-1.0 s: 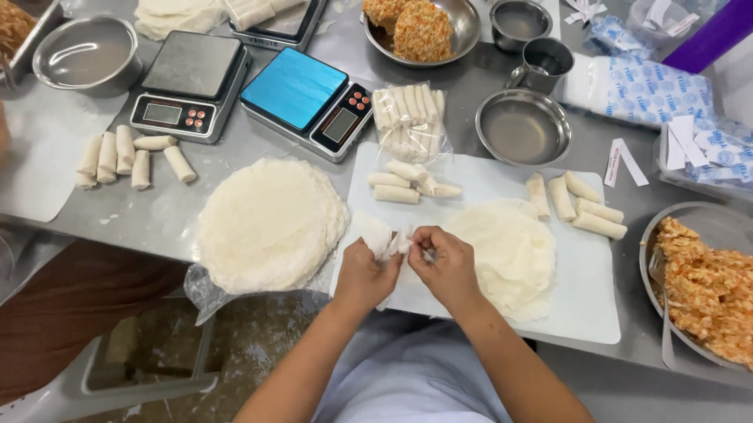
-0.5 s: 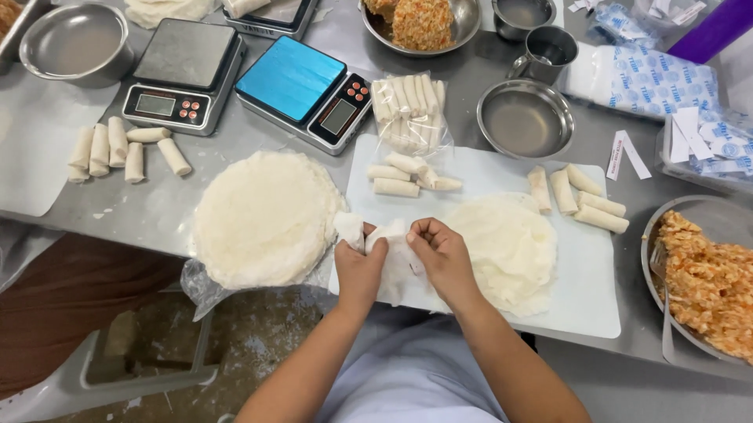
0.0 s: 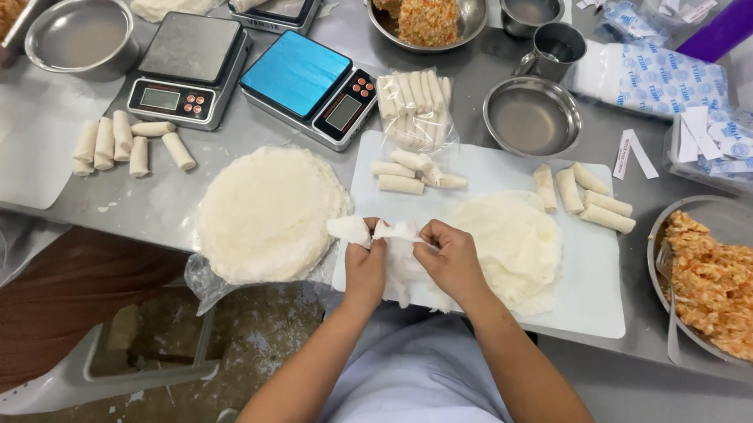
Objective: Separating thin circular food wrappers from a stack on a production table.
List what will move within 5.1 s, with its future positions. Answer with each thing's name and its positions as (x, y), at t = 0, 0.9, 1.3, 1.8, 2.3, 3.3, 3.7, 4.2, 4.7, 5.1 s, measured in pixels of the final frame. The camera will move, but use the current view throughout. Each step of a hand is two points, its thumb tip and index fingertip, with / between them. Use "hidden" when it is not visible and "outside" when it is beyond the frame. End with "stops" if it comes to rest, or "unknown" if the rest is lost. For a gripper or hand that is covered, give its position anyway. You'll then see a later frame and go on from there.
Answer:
thin white round wrapper: (395, 256) (392, 253) (390, 242) (401, 249) (397, 254) (391, 262) (349, 251) (355, 241) (467, 267) (510, 243)
thin white round wrapper: (406, 256) (404, 251) (407, 244) (413, 249) (413, 264) (439, 250) (533, 244) (506, 240) hidden hidden
left hand: (379, 239)/(387, 230) (380, 240)/(390, 229) (393, 249)/(397, 236) (379, 232)/(390, 219) (395, 242)/(394, 252) (370, 221)/(390, 219) (322, 226)/(342, 215) (354, 229)/(351, 233) (450, 256)/(446, 230) (466, 260)/(486, 253)
right hand: (419, 247)/(427, 252) (420, 249)/(427, 238) (422, 248)/(423, 246) (433, 241)/(428, 232) (412, 247)/(411, 233) (444, 235)/(456, 250) (566, 218)/(562, 221) (526, 224)/(543, 192) (503, 252)/(503, 238) (555, 272)/(537, 269)

